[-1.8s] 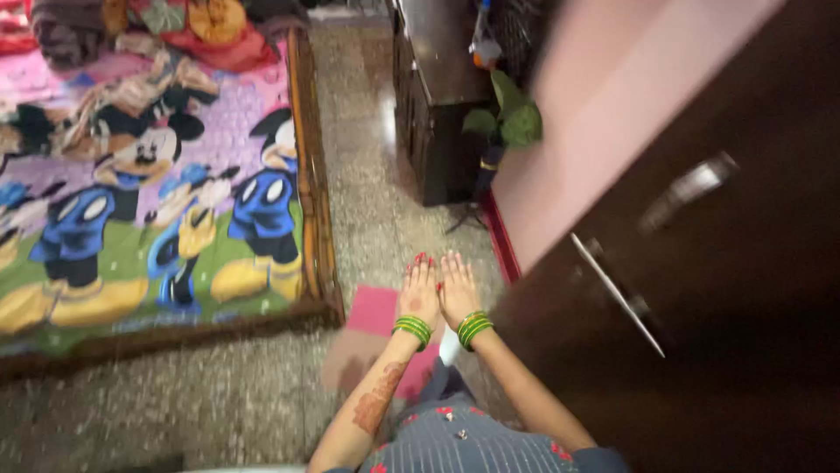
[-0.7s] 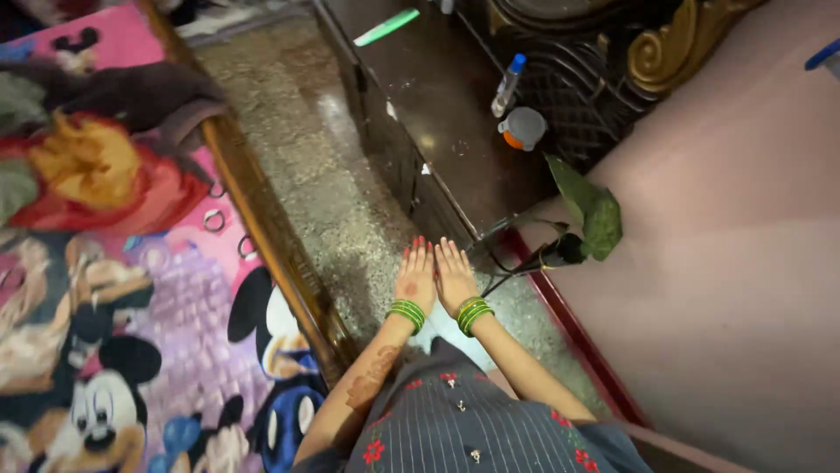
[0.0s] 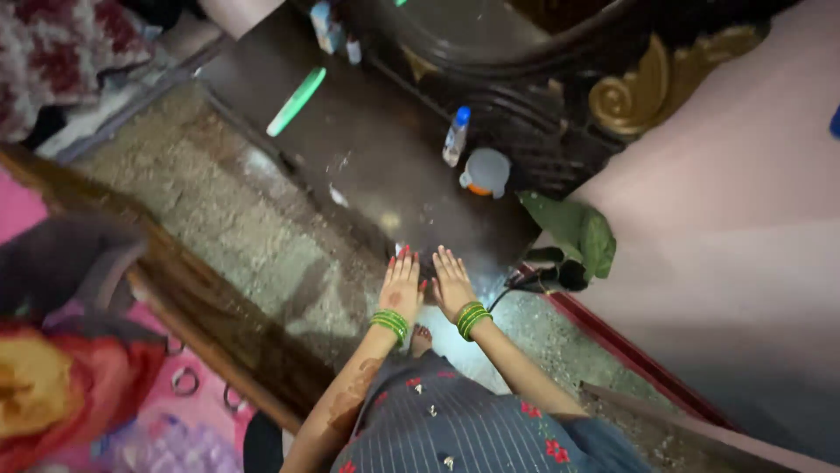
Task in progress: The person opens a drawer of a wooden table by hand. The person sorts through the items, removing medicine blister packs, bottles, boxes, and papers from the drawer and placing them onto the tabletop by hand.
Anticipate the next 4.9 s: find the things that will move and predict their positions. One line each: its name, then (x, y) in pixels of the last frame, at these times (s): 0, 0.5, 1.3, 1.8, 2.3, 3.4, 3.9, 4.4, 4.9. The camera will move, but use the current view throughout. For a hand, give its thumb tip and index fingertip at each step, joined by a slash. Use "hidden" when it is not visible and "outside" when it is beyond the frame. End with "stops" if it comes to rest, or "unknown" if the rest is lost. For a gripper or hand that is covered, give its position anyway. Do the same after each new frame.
wooden drawer: hidden hidden hidden hidden (472, 322) (457, 310) (451, 327) (451, 342) (460, 344)
left hand: (424, 283)/(414, 253) (425, 286)/(429, 258) (430, 278)/(435, 245) (433, 313)/(448, 292) (434, 327)/(441, 309) (398, 333)/(403, 312) (399, 354)/(398, 335) (402, 377)/(398, 357) (395, 376)/(397, 359)
right hand: (434, 280)/(437, 254) (457, 280)/(465, 250) (472, 316)/(498, 298) (477, 346)/(499, 347) (499, 340)/(517, 346) (452, 378)/(470, 364) (445, 394)/(462, 386) (444, 412)/(460, 405) (445, 417)/(462, 410)

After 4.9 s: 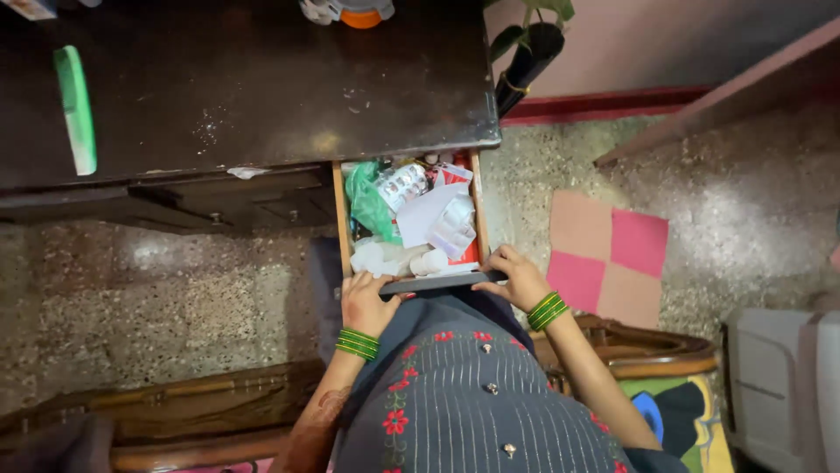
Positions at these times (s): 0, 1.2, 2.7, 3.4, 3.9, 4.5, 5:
silver blister pack with dark pockets: (402, 185) (407, 190) (406, 188) (409, 197) (425, 196) (432, 191) (422, 185)
left hand: (404, 296)/(393, 282) (406, 209)/(390, 185) (401, 217)/(388, 188) (390, 219)/(387, 217) (395, 220)/(389, 223) (405, 223)/(402, 221) (409, 223)/(407, 222)
right hand: (475, 289)/(485, 271) (435, 209)/(426, 192) (440, 207)/(441, 186) (441, 203)/(440, 187) (452, 208)/(437, 176) (437, 204)/(435, 179) (451, 201)/(444, 174)

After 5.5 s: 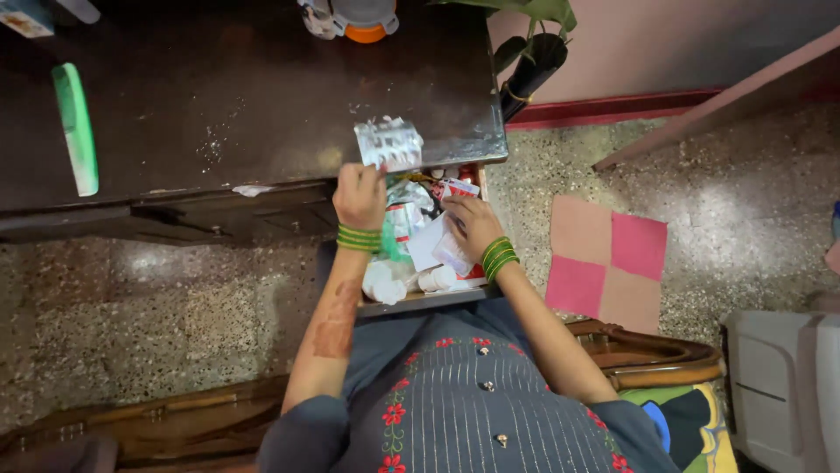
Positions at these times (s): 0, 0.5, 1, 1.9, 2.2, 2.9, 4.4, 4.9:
gold blister pack: (415, 176) (415, 176) (424, 181) (360, 134) (360, 120) (357, 147) (335, 143) (335, 143)
pale translucent blister pack: (454, 251) (454, 251) (454, 251) (454, 251) (454, 251) (454, 251) (449, 235) (447, 232)
left hand: (381, 171)/(378, 174) (376, 169)/(377, 150) (410, 190)/(415, 176) (357, 148)/(355, 166) (358, 143)/(357, 145) (355, 157)/(351, 171) (455, 264)/(427, 227) (447, 251)/(440, 241)
right hand: (448, 220)/(444, 204) (448, 220)/(442, 205) (446, 222)/(442, 208) (448, 218)/(442, 202) (450, 219)/(443, 203) (445, 212)/(440, 197) (492, 208)/(487, 197) (466, 219)/(466, 200)

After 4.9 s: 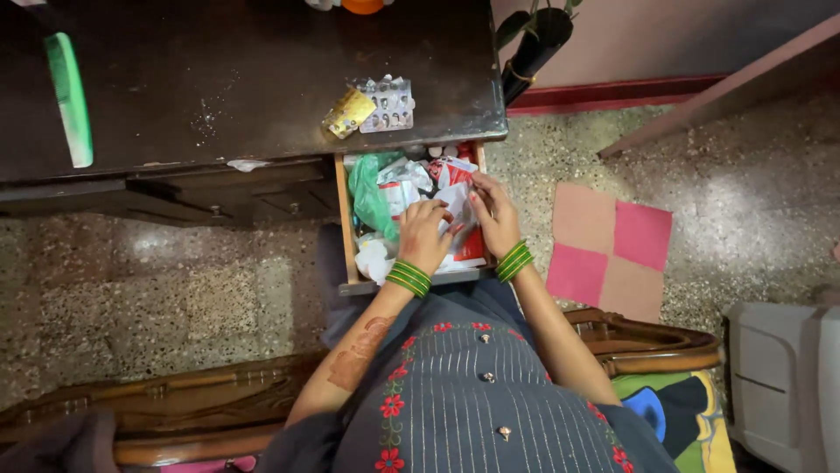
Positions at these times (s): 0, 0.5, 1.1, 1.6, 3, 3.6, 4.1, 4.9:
pale translucent blister pack: (454, 210) (446, 190) (427, 168) (425, 76) (443, 104) stops
white paper slip: (449, 244) (449, 244) (449, 244) (449, 244) (411, 115) (391, 74) stops
left hand: (454, 230)/(447, 219) (433, 210)/(423, 196) (417, 188)/(409, 165) (418, 112)/(397, 72) (368, 132)/(351, 125) (357, 113)/(349, 97) (405, 223)/(396, 193) (408, 226)/(390, 198)
right hand: (474, 197)/(474, 178) (456, 195)/(457, 180) (446, 190)/(448, 175) (441, 204)/(442, 190) (461, 199)/(456, 191) (462, 202)/(458, 193) (456, 195)/(462, 168) (479, 184)/(482, 179)

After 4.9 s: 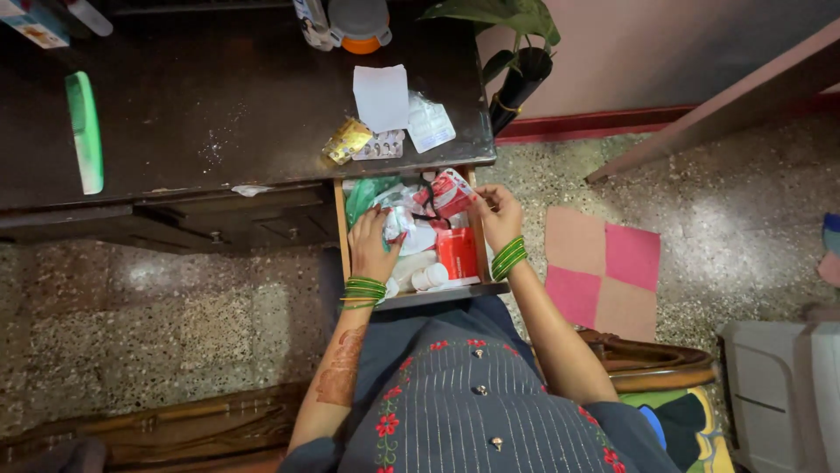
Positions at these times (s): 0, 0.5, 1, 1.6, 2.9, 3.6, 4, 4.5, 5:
red and white medicine packet: (446, 193) (433, 202) (442, 201) (413, 131) (402, 126) stops
black cord: (428, 206) (414, 206) (409, 223) (410, 224) (434, 195) (429, 199) (432, 184) stops
silver medicine strip with red band: (398, 222) (398, 222) (398, 222) (398, 222) (413, 212) (409, 211) (403, 193) (402, 131) (424, 203)
left hand: (404, 236)/(387, 209) (425, 221)/(405, 199) (385, 208)/(384, 203) (394, 222)/(388, 210) (409, 233)/(380, 206) (411, 235)/(403, 227) (388, 208)/(388, 202) (374, 136)/(372, 133) (396, 202)/(402, 199)
right hand: (474, 196)/(476, 192) (463, 205)/(463, 201) (474, 202)/(476, 198) (451, 144)/(447, 133) (467, 203)/(466, 197) (427, 221)/(431, 195) (444, 200)/(444, 194) (442, 209)/(445, 191) (436, 201)/(439, 177)

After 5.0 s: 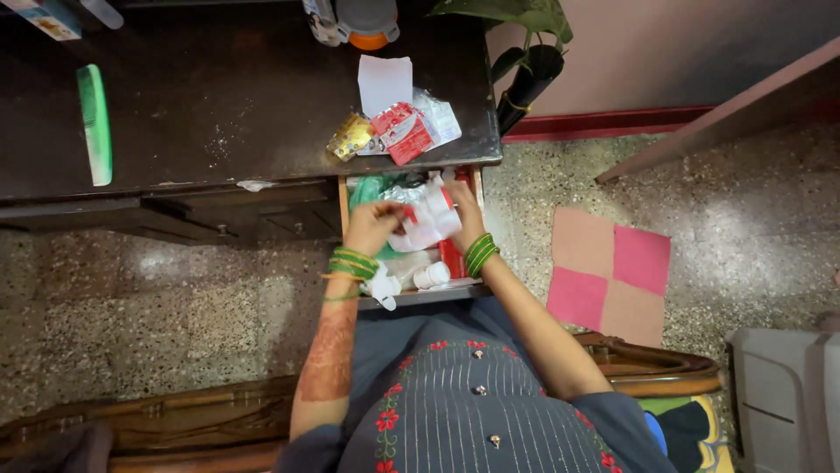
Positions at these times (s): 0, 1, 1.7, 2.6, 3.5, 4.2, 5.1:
silver medicine strip with red band: (428, 213) (392, 107) (367, 96) (367, 96) hidden hidden hidden
large silver foil blister pack: (399, 196) (399, 196) (398, 200) (391, 188) (392, 96) stops
white paper card: (407, 240) (407, 240) (407, 240) (407, 240) (407, 240) (405, 213) (414, 208)
left hand: (402, 213)/(408, 209) (371, 125)/(371, 118) (403, 223)/(386, 192) (369, 204)/(363, 200) (379, 122)/(375, 116) (415, 226)/(384, 205) (417, 213)/(375, 199)
right hand: (441, 212)/(444, 187) (470, 211)/(467, 189) (439, 208)/(444, 188) (453, 199)/(453, 191) (455, 207)/(456, 199) (457, 204)/(453, 191) (449, 210)/(444, 198)

